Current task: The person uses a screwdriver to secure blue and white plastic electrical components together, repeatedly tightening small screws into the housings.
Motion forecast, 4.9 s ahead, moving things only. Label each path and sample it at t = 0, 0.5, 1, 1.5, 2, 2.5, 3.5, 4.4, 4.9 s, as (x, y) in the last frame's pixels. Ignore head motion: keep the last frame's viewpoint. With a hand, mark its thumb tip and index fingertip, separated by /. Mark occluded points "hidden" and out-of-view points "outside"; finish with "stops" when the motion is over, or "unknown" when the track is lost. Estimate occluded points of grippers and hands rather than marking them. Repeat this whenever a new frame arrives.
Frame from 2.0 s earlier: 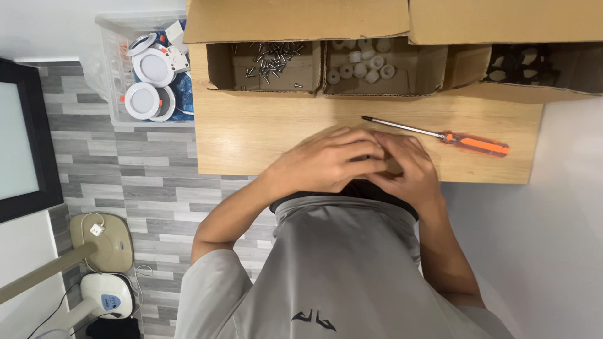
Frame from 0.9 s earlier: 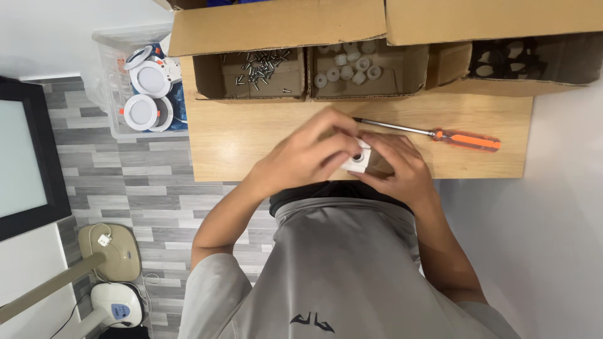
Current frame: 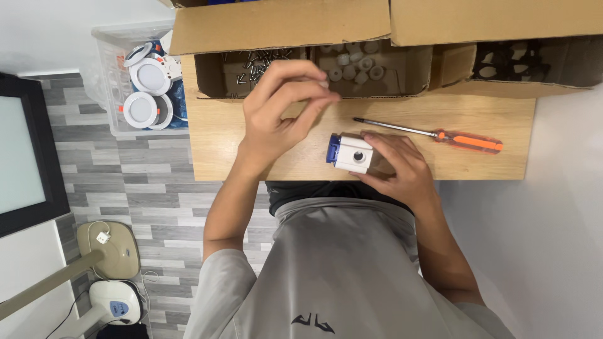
orange-handled screwdriver: (432, 134) (432, 134) (432, 134) (432, 134) (432, 134) (440, 151) (428, 162) (422, 162) (422, 165)
white and blue plastic housing: (350, 153) (350, 153) (350, 153) (356, 158) (331, 142) stops
left hand: (331, 93)/(327, 91) (322, 83)/(334, 99) (338, 96)/(335, 95) (358, 181)/(363, 186) (311, 164)/(343, 143) (331, 158)/(324, 131) (345, 152)/(337, 130) stops
right hand: (351, 169)/(368, 137) (352, 169)/(368, 138) (352, 169)/(367, 138) (406, 165)/(428, 140) (453, 142)/(472, 128) (478, 159)/(490, 156) (476, 171)/(479, 163) (458, 175)/(463, 159) (467, 157)/(456, 165)

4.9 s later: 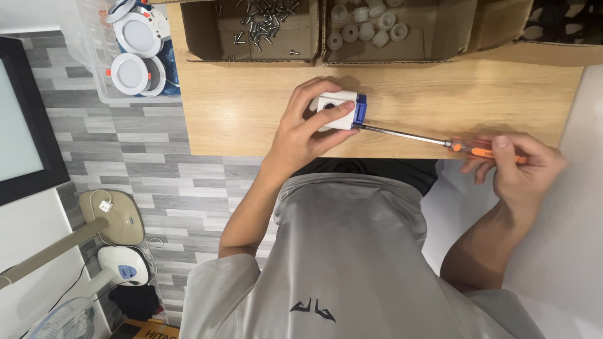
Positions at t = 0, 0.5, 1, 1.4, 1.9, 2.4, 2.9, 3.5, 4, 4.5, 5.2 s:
right hand: (497, 134)/(482, 142) (505, 146)/(492, 127) (480, 153)/(499, 141) (486, 144)/(489, 140) (503, 131)/(482, 146) (482, 164)/(512, 149) (486, 155)/(493, 147) (496, 143)/(479, 144) (482, 167)/(496, 160) (477, 163)/(486, 152) (495, 168)/(491, 137)

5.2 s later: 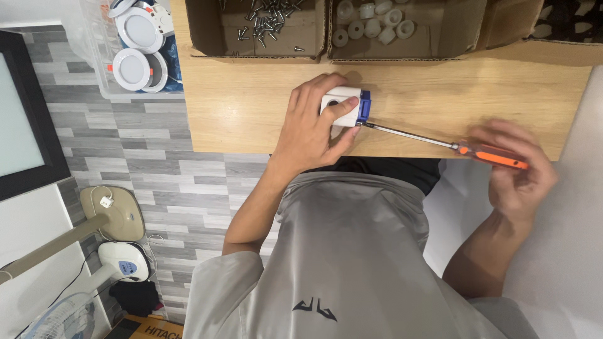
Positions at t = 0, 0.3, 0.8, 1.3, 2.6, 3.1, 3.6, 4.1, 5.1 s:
orange-handled screwdriver: (449, 145) (449, 144) (465, 146) (467, 146) (487, 145) (473, 143) (464, 141) (456, 144) (455, 145)
white and blue plastic housing: (345, 106) (344, 107) (344, 106) (343, 105) (345, 111) (348, 120) stops
left hand: (356, 123)/(353, 100) (355, 123)/(352, 100) (367, 139)/(363, 118) (362, 129)/(362, 128) (366, 128)/(357, 90) (374, 142)/(363, 118) (374, 139)/(368, 115) stops
right hand: (500, 168)/(496, 137) (484, 158)/(493, 150) (498, 166)/(515, 164) (503, 165)/(520, 162) (556, 160)/(560, 146) (543, 151)/(548, 144) (528, 150)/(537, 140) (509, 138)/(504, 144) (496, 153)/(503, 144)

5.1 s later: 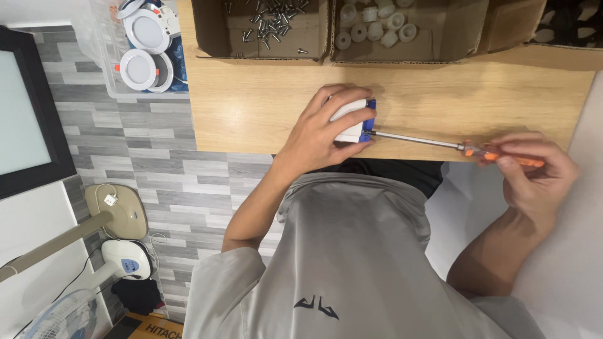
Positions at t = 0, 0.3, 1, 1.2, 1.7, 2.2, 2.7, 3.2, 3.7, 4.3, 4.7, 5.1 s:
right hand: (500, 155)/(507, 147) (520, 152)/(494, 141) (511, 147)/(499, 135) (495, 152)/(492, 148) (487, 158)/(495, 142) (472, 173)/(497, 156) (498, 149)/(490, 155) (504, 167)/(506, 141) (494, 164)/(507, 162) (499, 166)/(503, 158) (511, 160)/(498, 141) (485, 164)/(501, 155)

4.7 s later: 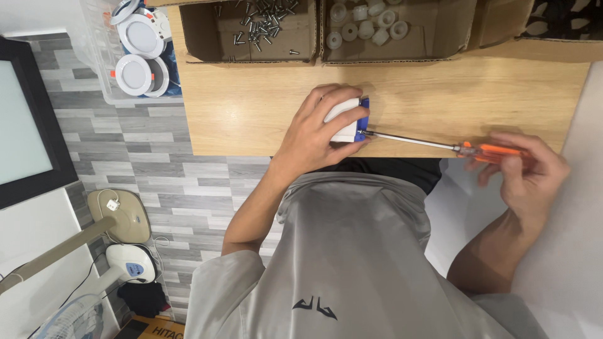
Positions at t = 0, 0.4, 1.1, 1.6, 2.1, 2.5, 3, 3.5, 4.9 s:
orange-handled screwdriver: (453, 147) (455, 146) (464, 145) (458, 144) (455, 147) (456, 147) (465, 150) (476, 150) (482, 140)
left hand: (371, 134)/(365, 113) (372, 134)/(365, 113) (369, 142)/(366, 115) (358, 130)/(365, 113) (359, 129)/(364, 113) (358, 128)/(363, 114) (368, 129)/(371, 129) (279, 53)/(273, 48) (371, 132)/(366, 113)
right hand: (507, 155)/(495, 136) (482, 159)/(497, 150) (490, 158)/(508, 167) (486, 157)/(502, 165) (511, 139)/(492, 145) (492, 159)/(503, 153) (508, 168)/(519, 161) (524, 169)/(537, 163) (564, 154)/(559, 144)

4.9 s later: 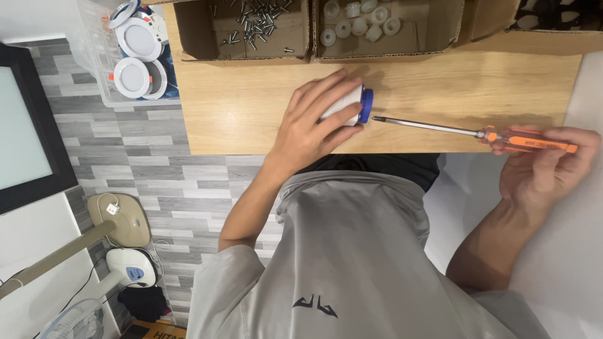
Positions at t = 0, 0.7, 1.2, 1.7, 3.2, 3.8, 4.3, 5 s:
orange-handled screwdriver: (477, 134) (465, 139) (458, 137) (457, 139) (453, 140) stops
left hand: (365, 127)/(360, 107) (364, 129)/(365, 116) (363, 128)/(370, 116) (358, 126)/(369, 116) (355, 123)/(372, 117) stops
right hand: (558, 145)/(553, 136) (536, 151)/(538, 137) (519, 137)/(512, 135) (504, 152)/(519, 143) (491, 151)/(506, 136) (504, 142)/(504, 135) (512, 132)/(495, 125) (516, 138)/(499, 132)

